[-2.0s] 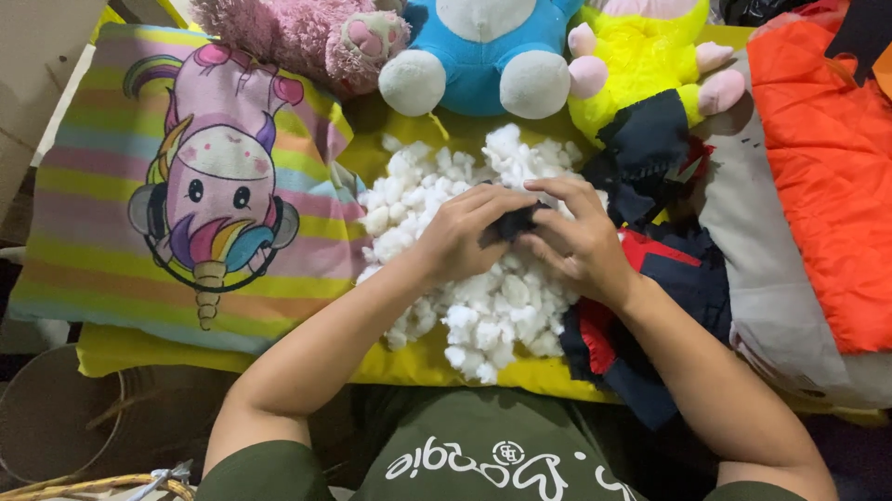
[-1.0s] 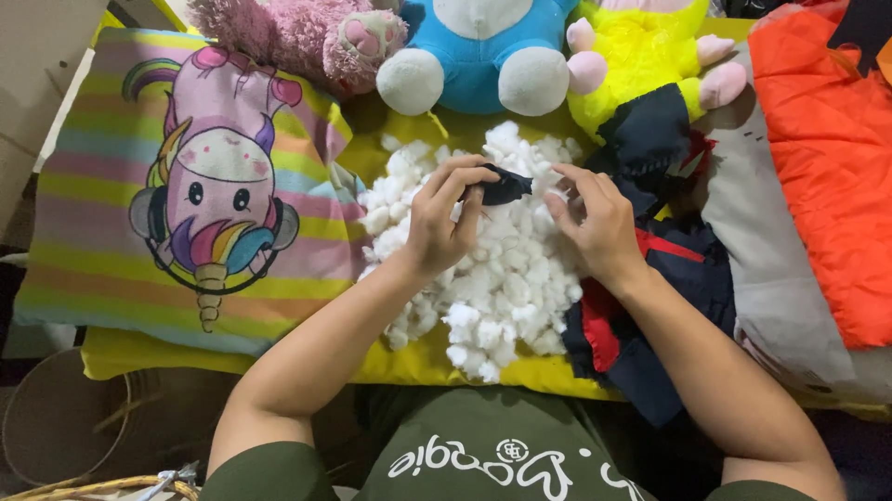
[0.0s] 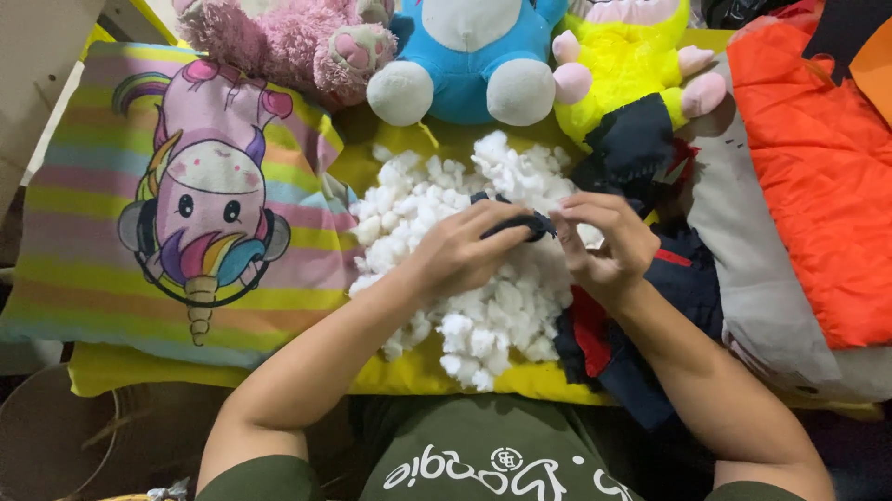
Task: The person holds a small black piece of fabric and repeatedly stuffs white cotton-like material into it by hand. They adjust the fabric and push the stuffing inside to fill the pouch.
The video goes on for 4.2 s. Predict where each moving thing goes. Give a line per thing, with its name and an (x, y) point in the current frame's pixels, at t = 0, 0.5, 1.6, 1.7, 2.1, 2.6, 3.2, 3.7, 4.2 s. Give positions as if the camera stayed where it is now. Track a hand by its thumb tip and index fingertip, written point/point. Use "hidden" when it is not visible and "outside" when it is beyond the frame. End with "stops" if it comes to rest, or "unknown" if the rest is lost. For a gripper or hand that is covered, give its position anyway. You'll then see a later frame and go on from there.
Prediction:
small black fabric pouch: (519, 223) (512, 223) (508, 226) (509, 225) (508, 229) (514, 223) (505, 236) (513, 234) (518, 224)
left hand: (513, 229)/(527, 228) (513, 224)/(523, 221) (507, 226)/(523, 210) (508, 227)/(521, 211) (509, 230)/(525, 213) (498, 223)/(515, 206) (503, 238)/(522, 219) (496, 223)/(508, 219) (499, 219)/(508, 205)
right hand: (550, 209)/(561, 210) (533, 220)/(533, 214) (525, 230)/(514, 226) (523, 230)/(513, 226) (527, 219)/(528, 216) (505, 242)/(498, 216) (518, 253)/(511, 228) (534, 238)/(520, 239) (513, 233)/(524, 223)

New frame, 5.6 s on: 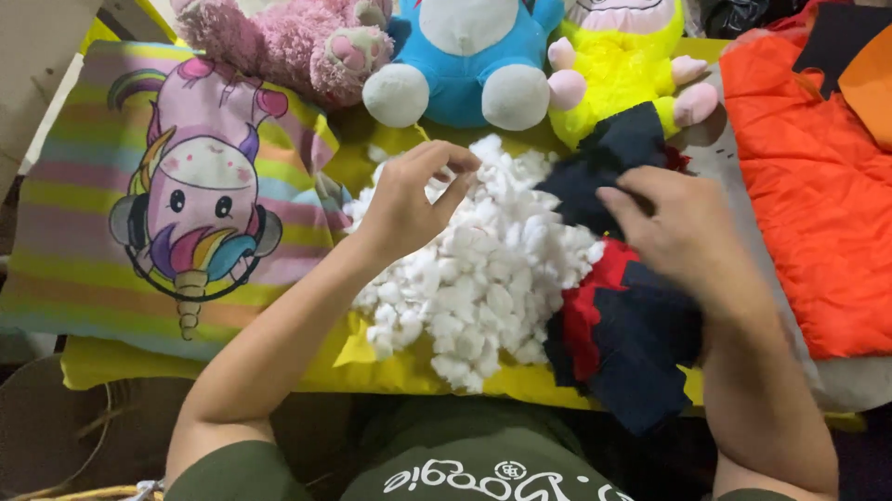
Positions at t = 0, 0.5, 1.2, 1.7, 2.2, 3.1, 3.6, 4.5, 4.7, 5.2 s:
small black fabric pouch: (585, 189) (584, 180) (593, 184) (613, 176) (590, 163) (607, 165) (561, 178) (584, 180) (629, 158) (551, 180)
pile of white cotton stuffing: (472, 264) (464, 246) (473, 244) (482, 242) (464, 243) stops
left hand: (470, 181)/(472, 168) (482, 372)/(516, 359) (499, 215)/(492, 205) (520, 179)/(513, 174) (518, 213)/(517, 204) (473, 137)/(486, 131) (519, 208)/(526, 205) (516, 211)/(509, 212) (498, 195)/(490, 200) (532, 224)/(549, 207)
right hand: (611, 197)/(618, 190) (618, 191)/(632, 199) (632, 169)/(624, 202) (622, 178)/(643, 190) (556, 195)/(601, 164) (579, 189)/(619, 158) (521, 235)/(587, 179) (559, 191)/(601, 183) (602, 174)/(650, 164) (538, 213)/(570, 182)

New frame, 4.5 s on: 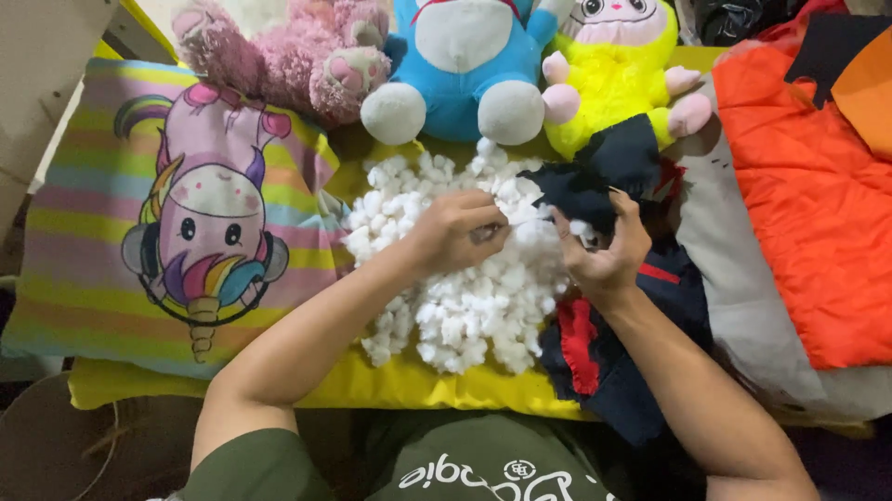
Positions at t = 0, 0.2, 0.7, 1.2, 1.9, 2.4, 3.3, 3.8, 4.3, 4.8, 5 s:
small black fabric pouch: (574, 193) (617, 171) (542, 194) (558, 204) (541, 219) (532, 220) (526, 240) (533, 230) (532, 233) (537, 233) (540, 232)
left hand: (509, 226)/(502, 227) (491, 211)/(483, 215) (524, 238)/(540, 223) (494, 194)/(491, 196) (507, 223)/(515, 198) (498, 196)/(501, 197) (508, 214)/(515, 220) (499, 216)/(515, 229) (496, 204)/(524, 224) (507, 209)/(515, 205) (506, 211)/(516, 216)
right hand: (551, 205)/(591, 196) (592, 187)/(638, 177) (530, 227)/(561, 196) (547, 218)/(570, 199) (521, 227)/(534, 204) (518, 228)/(527, 214) (503, 250)/(521, 206) (519, 242)/(537, 196) (522, 234)/(518, 218) (525, 234)/(532, 223) (524, 237)/(538, 221)

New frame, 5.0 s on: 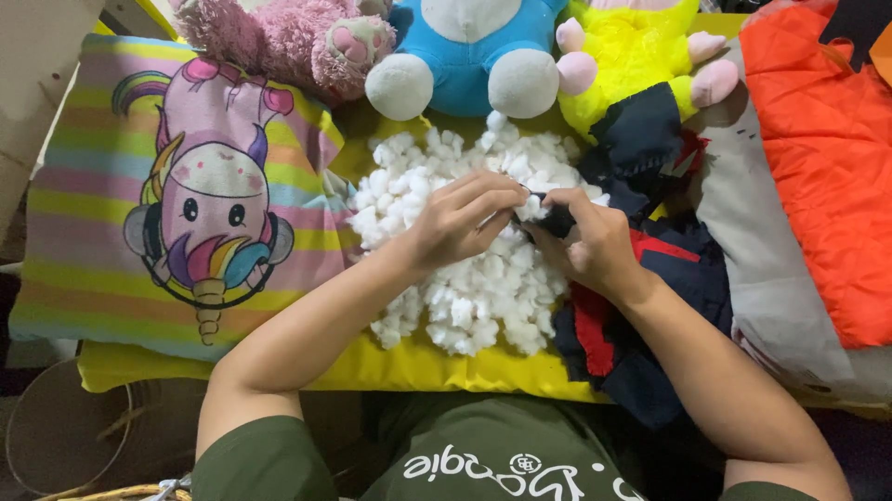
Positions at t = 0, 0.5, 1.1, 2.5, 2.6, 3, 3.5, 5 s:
small black fabric pouch: (549, 217) (541, 222) (535, 220) (529, 223) (529, 221) (539, 226) (539, 224) (527, 226)
right hand: (533, 223)/(547, 206) (522, 236)/(542, 182) (547, 209)/(544, 200) (543, 206)/(533, 205) (548, 205)/(534, 205) (527, 217)/(538, 211) (533, 222)/(536, 200) (540, 207)/(536, 207)

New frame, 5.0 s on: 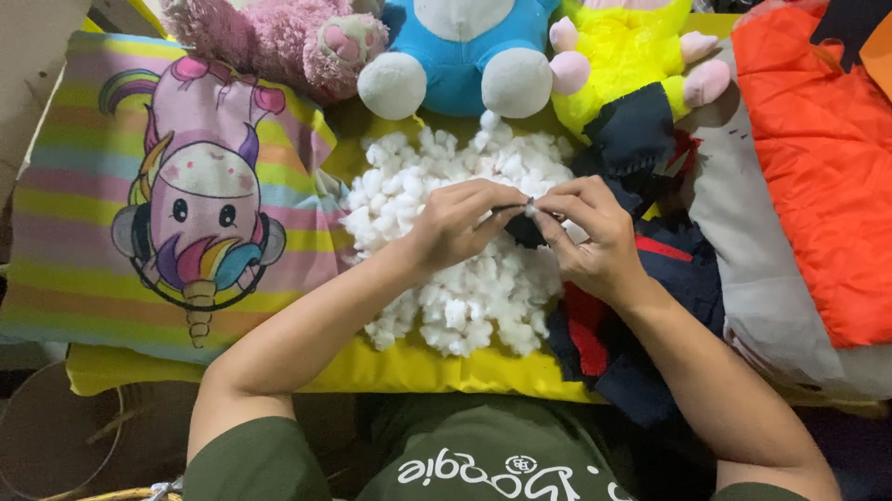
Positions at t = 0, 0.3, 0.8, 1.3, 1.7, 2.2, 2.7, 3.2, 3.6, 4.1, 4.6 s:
small black fabric pouch: (525, 225) (528, 226) (521, 226) (533, 217) (527, 219) (525, 223) (529, 211) (527, 212) (526, 215) (547, 210) (573, 187)
left hand: (514, 202)/(524, 202) (516, 206)/(526, 206) (513, 201)/(523, 201) (517, 201)/(521, 190) (513, 199)/(522, 195) (511, 200)/(524, 197) (526, 231)/(525, 185) (516, 231)/(529, 195) (524, 238)/(536, 196) (518, 225)/(531, 195) (487, 177)/(509, 145)
right hand: (538, 206)/(534, 206) (543, 203)/(546, 202) (507, 234)/(513, 208) (525, 222)/(534, 206) (519, 228)/(530, 213) (509, 237)/(528, 219) (523, 221)/(539, 213) (533, 217)/(541, 208) (535, 222)/(532, 216) (548, 215)/(567, 205) (558, 192)/(586, 187)

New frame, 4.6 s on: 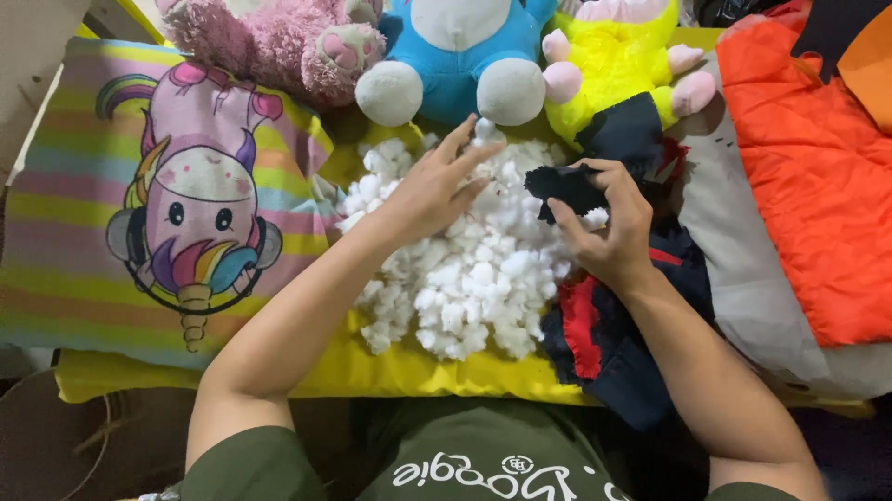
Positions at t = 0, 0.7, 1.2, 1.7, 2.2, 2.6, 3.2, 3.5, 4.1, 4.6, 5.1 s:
small black fabric pouch: (564, 189) (552, 193) (552, 193) (521, 197) (562, 202) (523, 196) (514, 215) stops
left hand: (480, 180)/(502, 149) (466, 173)/(476, 129) (491, 184)/(495, 177) (487, 163)/(494, 156) (487, 169)/(490, 168) (502, 215)/(496, 215) (499, 190)/(501, 191) (505, 193)/(502, 201) (501, 204)/(506, 190) (484, 187)/(508, 178) (494, 192)/(514, 188)
right hand: (550, 194)/(578, 190) (538, 201)/(567, 195) (541, 200)/(560, 194) (510, 209)/(518, 178) (550, 206)/(566, 193) (514, 207)/(537, 189) (497, 224)/(507, 193) (497, 223)/(524, 172) (498, 233)/(515, 192) (504, 209)/(516, 189) (510, 221)/(520, 201)

